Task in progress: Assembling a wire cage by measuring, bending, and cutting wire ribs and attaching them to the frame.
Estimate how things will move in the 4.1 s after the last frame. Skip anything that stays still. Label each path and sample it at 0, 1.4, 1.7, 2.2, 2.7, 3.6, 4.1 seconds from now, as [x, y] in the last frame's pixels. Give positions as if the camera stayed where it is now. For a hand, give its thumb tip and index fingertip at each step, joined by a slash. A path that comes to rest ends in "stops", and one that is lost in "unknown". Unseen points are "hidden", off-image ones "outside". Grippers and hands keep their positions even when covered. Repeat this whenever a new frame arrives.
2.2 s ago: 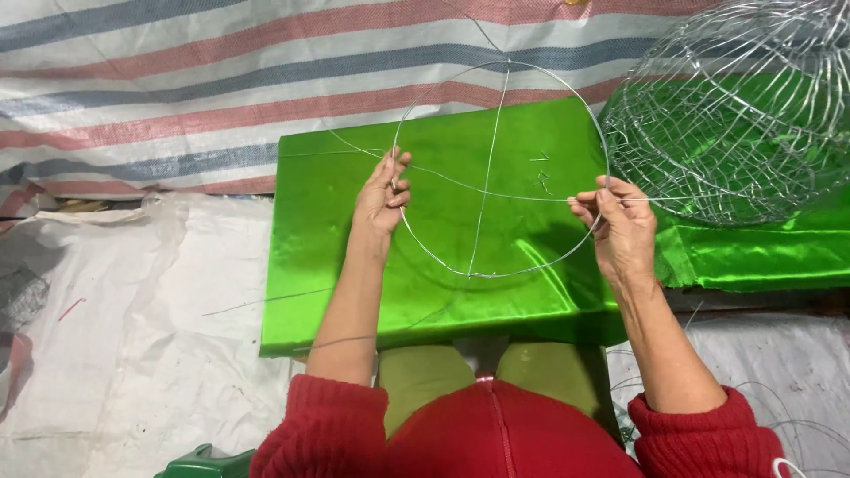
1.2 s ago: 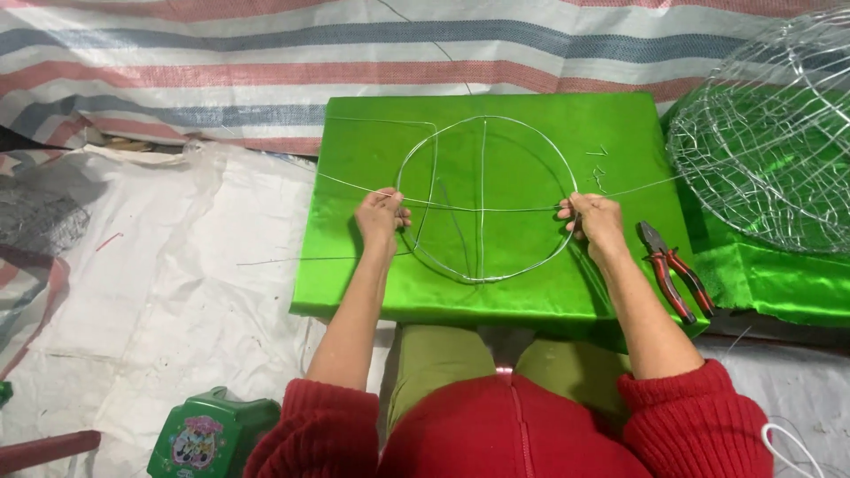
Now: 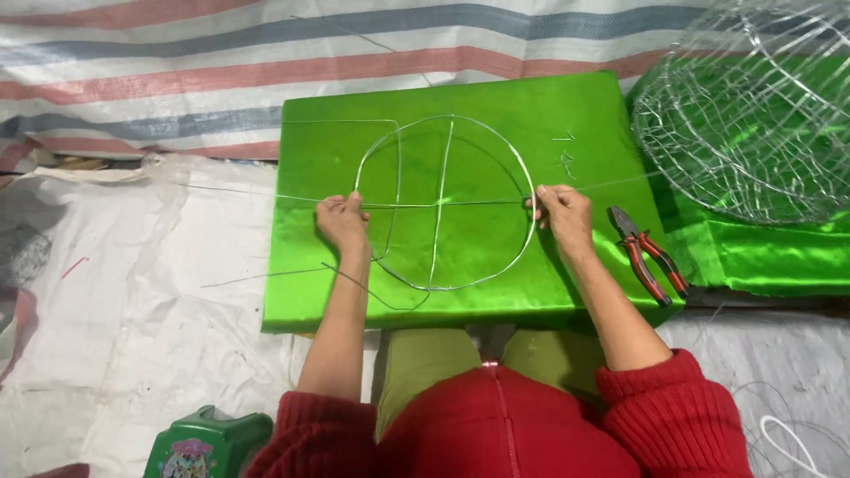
wire hoop with cross wire: [445, 202] [440, 198] [443, 198] [443, 196] [447, 194] [461, 190] [441, 179]
long thin wire rib: [444, 203] [450, 204] [453, 204] [455, 204] [458, 207] [482, 213] [509, 195]
left hand: [355, 197]/[344, 198] [352, 183]/[340, 179] [354, 184]/[337, 181] [353, 182]/[335, 178] [358, 178]/[338, 175] [364, 265]/[372, 235] [392, 204]/[400, 184]
right hand: [543, 188]/[538, 196] [561, 205]/[555, 209] [561, 205]/[555, 210] [561, 207]/[556, 212] [540, 214]/[548, 214] [544, 211]/[557, 214] [615, 181]/[595, 185]

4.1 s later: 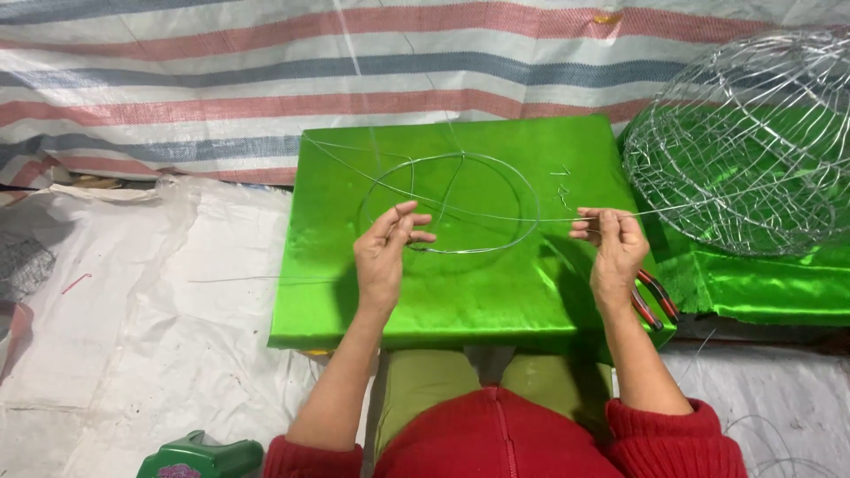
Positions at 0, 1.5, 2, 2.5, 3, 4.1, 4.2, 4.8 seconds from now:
wire hoop with cross wire: [449, 203] [490, 175] [472, 180] [515, 183] [556, 219] [553, 108] [546, 94] [484, 77]
long thin wire rib: [511, 219] [509, 115] [532, 109] [558, 121] [594, 114] [425, 42] [389, 41] [214, 69]
left hand: [405, 222]/[413, 205] [504, 187]/[514, 159] [520, 206]/[531, 181] [526, 213]/[540, 197] [512, 224]/[525, 207] [431, 75]/[454, 65] [396, 79]/[422, 68] [267, 118]/[296, 111]
right hand: [608, 209]/[591, 213] [498, 220]/[498, 237] [493, 236]/[496, 263] [623, 127]/[608, 101] [639, 84]/[625, 60] [439, 201]/[415, 201] [430, 174]/[397, 185] [406, 140]/[393, 119]

